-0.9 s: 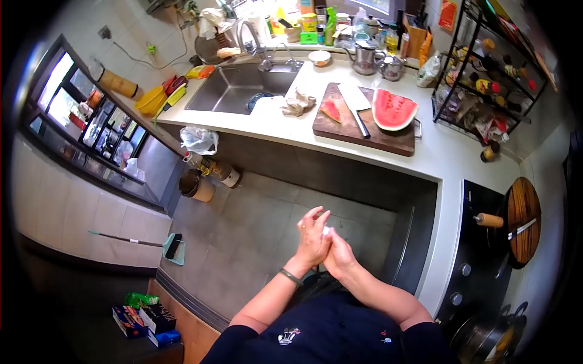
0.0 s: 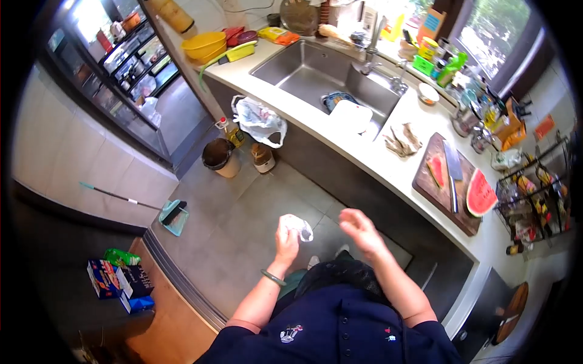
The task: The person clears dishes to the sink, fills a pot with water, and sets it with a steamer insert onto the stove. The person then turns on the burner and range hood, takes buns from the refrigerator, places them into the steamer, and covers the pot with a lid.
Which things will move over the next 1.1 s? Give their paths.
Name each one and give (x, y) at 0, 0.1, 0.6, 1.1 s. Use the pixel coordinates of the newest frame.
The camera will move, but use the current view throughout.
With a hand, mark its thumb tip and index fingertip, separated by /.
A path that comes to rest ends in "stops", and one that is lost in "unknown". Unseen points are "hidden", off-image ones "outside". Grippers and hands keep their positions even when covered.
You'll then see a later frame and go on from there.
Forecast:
crumpled white plastic bag: (296, 227) (283, 219) (232, 157) (216, 118)
left hand: (293, 229)/(296, 219) (277, 218)/(279, 209) (223, 160)/(230, 152) (211, 118)/(217, 117)
right hand: (342, 225)/(344, 212) (365, 196)/(371, 183) (396, 147)/(399, 136) (402, 132)/(406, 129)

